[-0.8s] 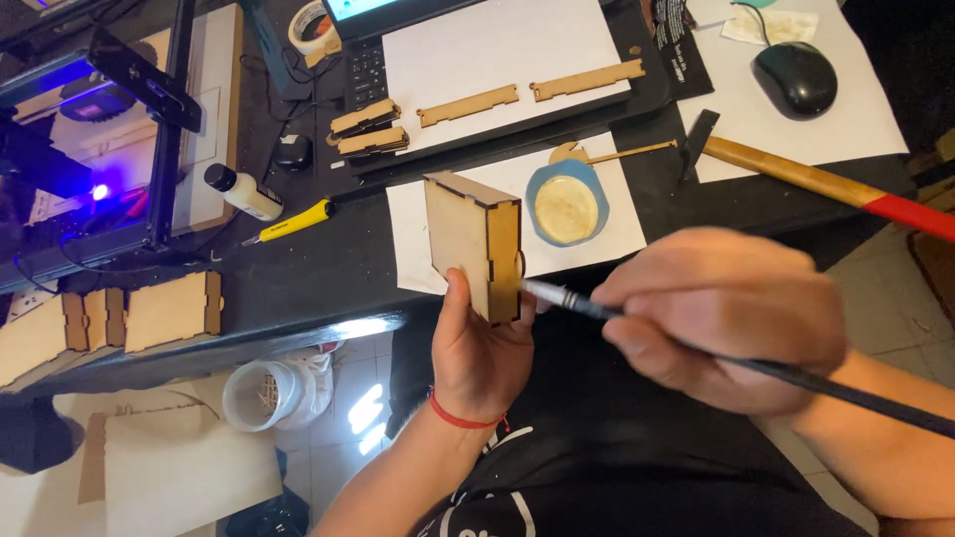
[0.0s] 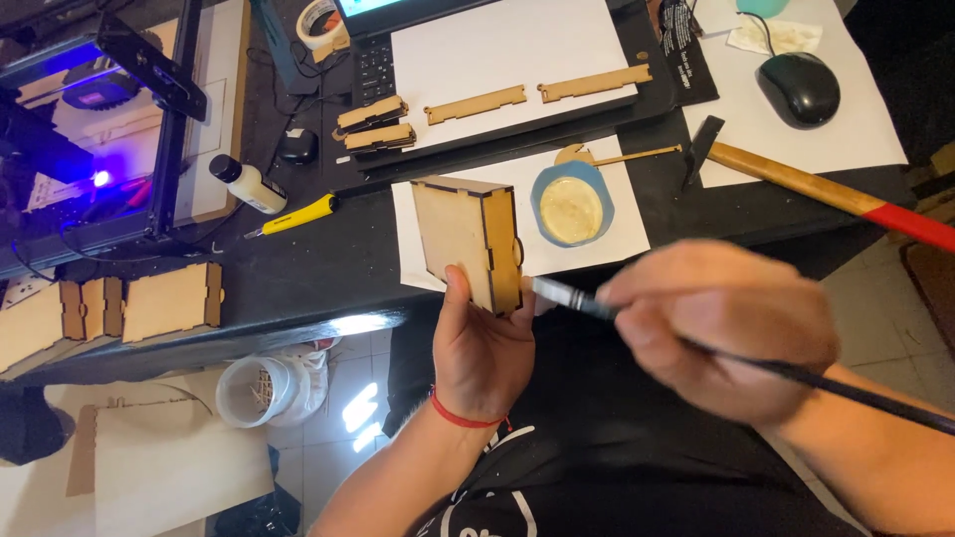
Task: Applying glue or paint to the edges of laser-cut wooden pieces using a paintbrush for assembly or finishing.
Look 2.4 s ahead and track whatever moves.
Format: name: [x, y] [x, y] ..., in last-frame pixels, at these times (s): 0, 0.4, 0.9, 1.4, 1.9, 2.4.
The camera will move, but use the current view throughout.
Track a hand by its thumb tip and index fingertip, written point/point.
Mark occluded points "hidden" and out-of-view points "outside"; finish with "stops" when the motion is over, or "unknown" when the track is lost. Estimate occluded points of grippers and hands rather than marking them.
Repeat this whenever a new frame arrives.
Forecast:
laser-cut wooden box: [470, 243] [478, 244] [483, 247] [493, 249] [496, 253] [504, 259]
black-handled paintbrush: [742, 355] [732, 358] [729, 353] [750, 312] [781, 262] [748, 379]
left hand: [454, 271]/[473, 228] [460, 272]/[484, 232] [463, 276]/[492, 232] [468, 279]/[496, 235] [475, 283]/[502, 241] [478, 285]/[507, 246]
right hand: [621, 317]/[624, 329] [620, 335]/[643, 345] [609, 331]/[632, 343] [633, 267]/[645, 285] [666, 223]/[687, 253] [629, 326]/[634, 309]

